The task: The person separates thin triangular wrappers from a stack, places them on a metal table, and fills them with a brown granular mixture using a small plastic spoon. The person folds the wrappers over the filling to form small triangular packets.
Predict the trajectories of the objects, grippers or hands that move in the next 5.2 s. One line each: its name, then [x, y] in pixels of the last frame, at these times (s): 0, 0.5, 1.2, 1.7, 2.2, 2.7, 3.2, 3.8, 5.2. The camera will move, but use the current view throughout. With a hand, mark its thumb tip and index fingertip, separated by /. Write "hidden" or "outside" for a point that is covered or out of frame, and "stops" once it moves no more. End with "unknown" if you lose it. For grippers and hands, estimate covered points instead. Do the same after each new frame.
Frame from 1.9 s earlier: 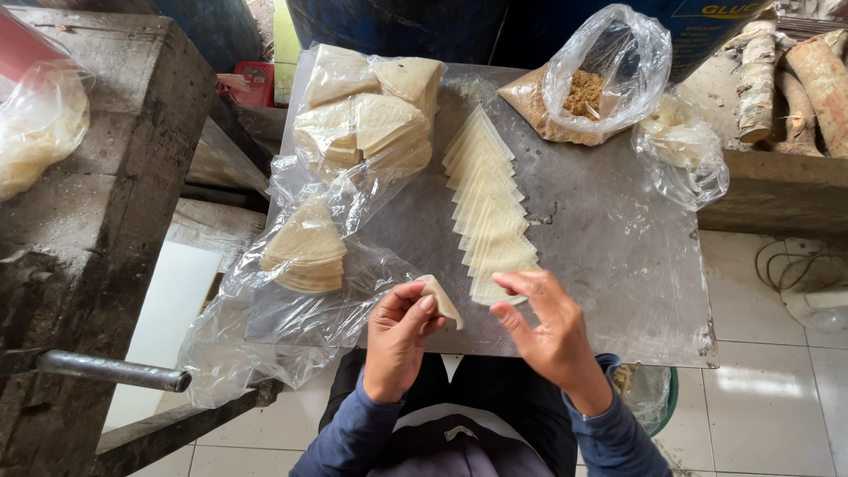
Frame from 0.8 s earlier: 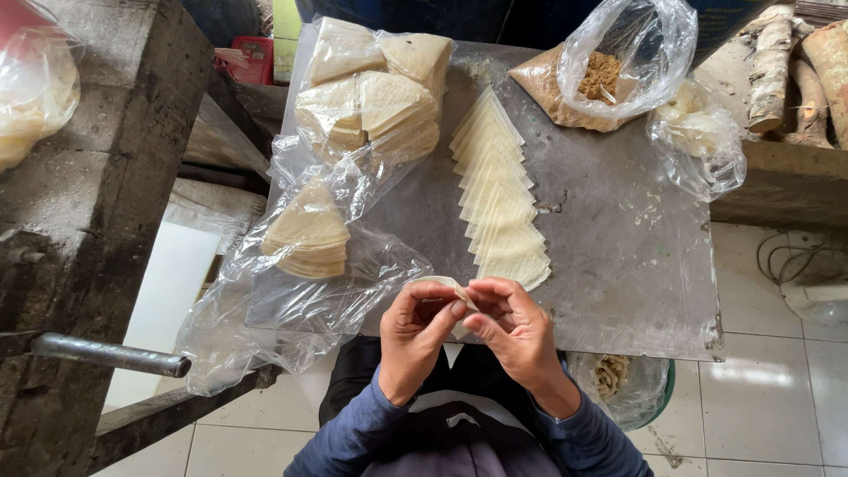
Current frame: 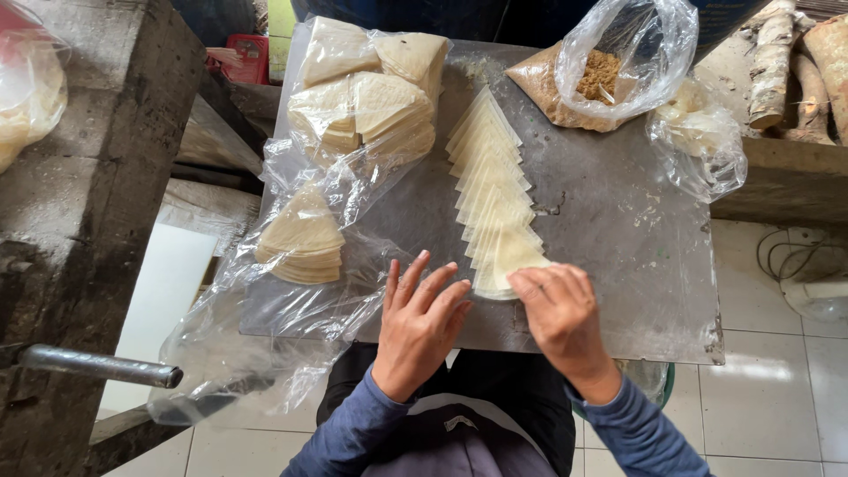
small plastic bag of pale paste: [697, 136] [697, 136] [697, 136] [691, 132] [674, 155] [683, 168] [679, 163] [684, 169] [691, 169]
left hand: [463, 304]/[464, 284] [469, 297]/[477, 286] [485, 298]/[475, 280] [494, 263]/[475, 215] [588, 195]/[580, 177] [665, 167]/[654, 154] [643, 137]/[629, 139] [636, 133]/[629, 133] [634, 138]/[633, 122]
right hand: [525, 284]/[513, 267] [516, 308]/[503, 288] [517, 310]/[512, 282] [720, 141]/[735, 123] [711, 156]/[709, 154] [706, 156]/[700, 154] [709, 160]/[730, 143] [707, 204]/[710, 196] [676, 204]/[665, 180]

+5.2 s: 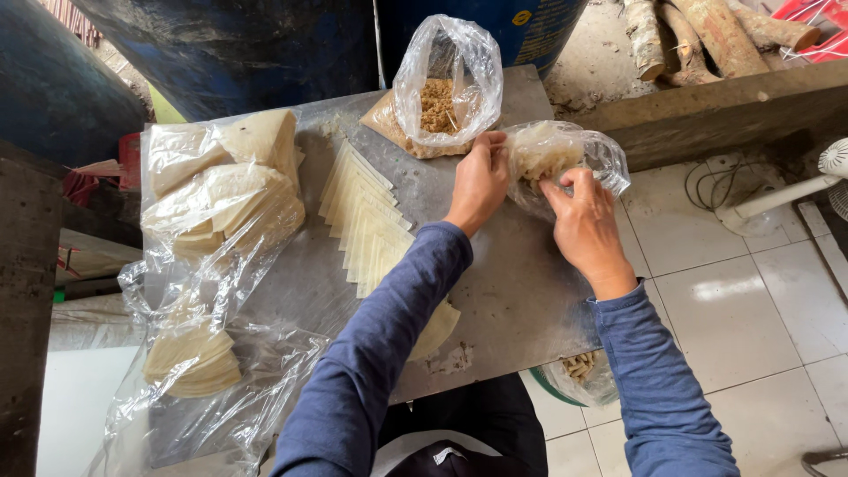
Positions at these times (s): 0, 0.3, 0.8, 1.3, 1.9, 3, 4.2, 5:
left hand: [504, 150]/[499, 135] [516, 197]/[503, 172] [515, 204]/[511, 197] [499, 196]/[497, 190] [405, 357]/[396, 314] [398, 348]/[392, 309] [377, 334]/[385, 281] [370, 333]/[382, 281]
right hand: [561, 202]/[543, 182] [562, 201]/[542, 184] [563, 201]/[540, 192] [570, 204]/[556, 188] [441, 302]/[403, 292] [437, 274]/[393, 290] [408, 232]/[360, 245] [397, 211]/[352, 213]

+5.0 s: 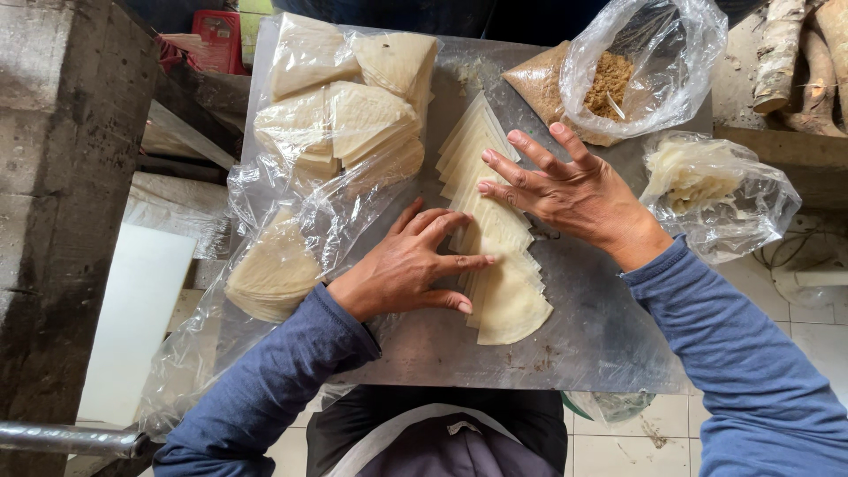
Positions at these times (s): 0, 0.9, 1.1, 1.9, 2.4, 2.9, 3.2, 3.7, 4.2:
fanned row of triangular wrappers: [489, 209] [481, 194] [483, 193] [486, 192] [490, 186] stops
left hand: [469, 313]/[495, 262] [464, 228]/[466, 208] [461, 223]/[462, 201] [464, 188]/[456, 180] [455, 188]/[458, 168] [448, 197]/[476, 170] [445, 197]/[476, 174] stops
right hand: [522, 191]/[477, 179] [523, 187]/[474, 180] [521, 190]/[474, 180] [523, 171]/[483, 162] [537, 154]/[500, 150] [534, 158]/[496, 145] [556, 147]/[518, 131] [504, 178]/[486, 144] [510, 181]/[485, 150]

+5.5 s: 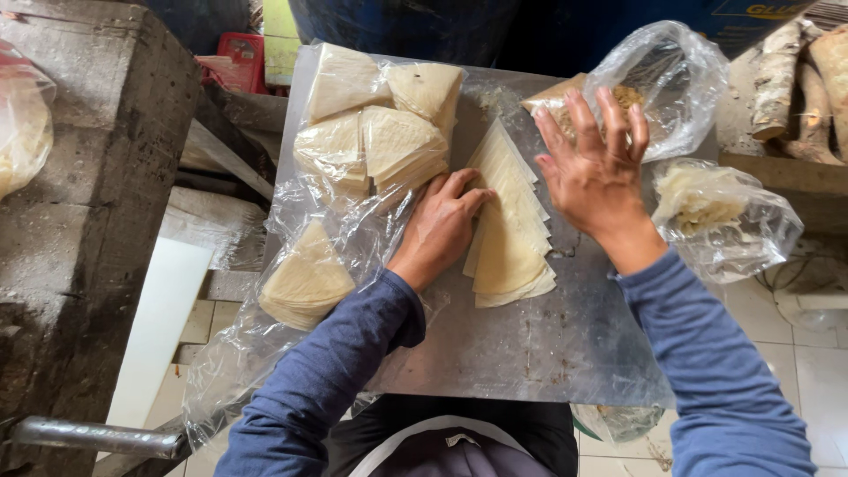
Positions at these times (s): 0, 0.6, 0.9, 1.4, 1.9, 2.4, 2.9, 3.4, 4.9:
small plastic bag of pale paste: [723, 217] [723, 217] [723, 217] [723, 217] [719, 217] [721, 217] [715, 215] [722, 219] [743, 245]
left hand: [475, 205]/[492, 192] [501, 209]/[509, 198] [647, 244]/[646, 224] [652, 215]/[644, 211] [665, 219]/[658, 219] [664, 222]/[661, 223] [659, 217]/[657, 219] [670, 224]/[665, 224] [468, 303]/[458, 283]
right hand: [541, 159]/[543, 117] [726, 278]/[727, 237] [772, 264]/[726, 221] [762, 262]/[697, 219] [751, 251]/[693, 209] [733, 256]/[675, 220] [721, 268]/[667, 242] [674, 273]/[690, 227] [531, 309]/[505, 286]

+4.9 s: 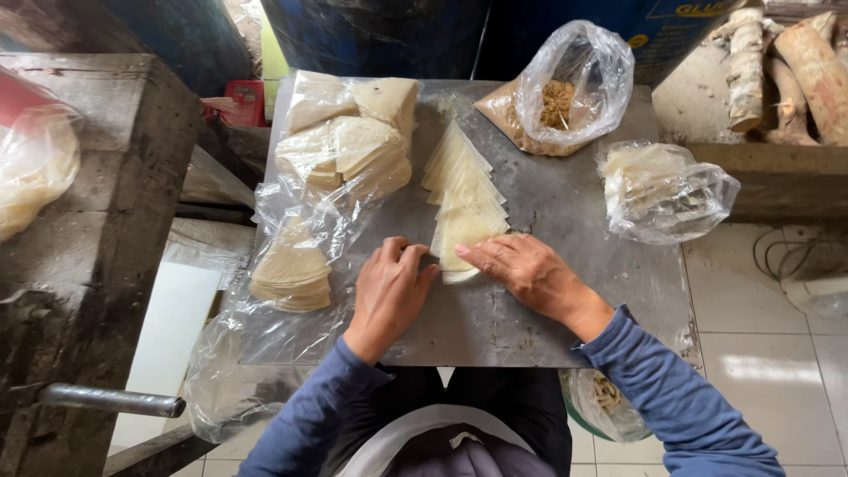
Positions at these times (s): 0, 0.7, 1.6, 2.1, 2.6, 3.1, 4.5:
thin triangular wrapper: [466, 241] [446, 264] [452, 262] [452, 262] [452, 262] [452, 262] [442, 260]
plastic bag of brown granular filling: [560, 97] [560, 97] [558, 114] stops
left hand: [434, 269]/[423, 252] [422, 253]/[414, 249] [433, 261]/[419, 253] [432, 258]/[419, 250] [433, 289]/[414, 270] [431, 284]/[420, 269] [431, 275]/[426, 249]
right hand: [489, 269]/[459, 245] [464, 297]/[455, 261] [560, 165]/[577, 111] [562, 138]/[569, 124] [574, 131]/[576, 126] [578, 130]/[580, 122] [458, 263]/[441, 246]

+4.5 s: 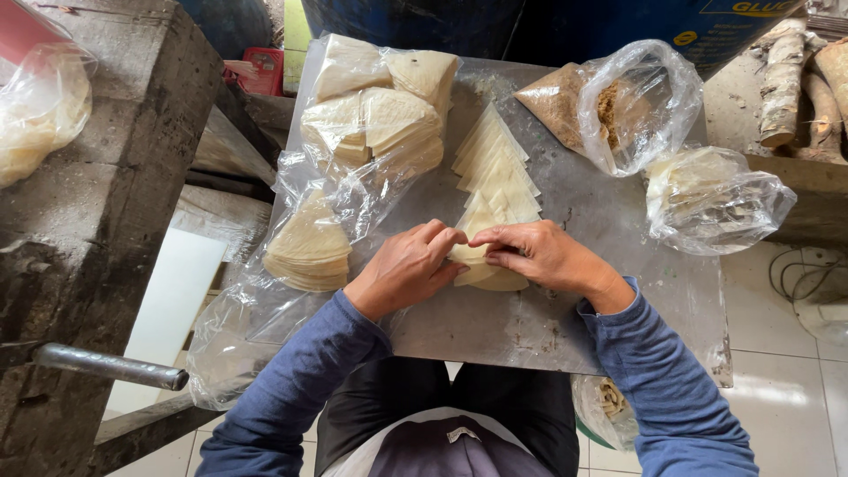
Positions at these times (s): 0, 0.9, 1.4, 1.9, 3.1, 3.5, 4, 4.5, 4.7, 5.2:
thin triangular wrapper: [473, 254] [531, 186] [488, 252] [487, 264] stops
small plastic spoon: hidden hidden hidden hidden hidden hidden hidden [589, 149] [585, 148] [606, 134]
left hand: [462, 269]/[460, 241] [459, 262]/[455, 249] [461, 247]/[466, 229] [463, 273]/[462, 245] stops
right hand: [490, 259]/[474, 239] [559, 177]/[569, 153] [502, 268]/[494, 251] [506, 288]/[498, 277] [573, 153]/[596, 123] [559, 157]/[567, 133] [593, 145]/[602, 139] [575, 164]/[587, 153] [575, 167]/[585, 152] [611, 156]/[616, 150]

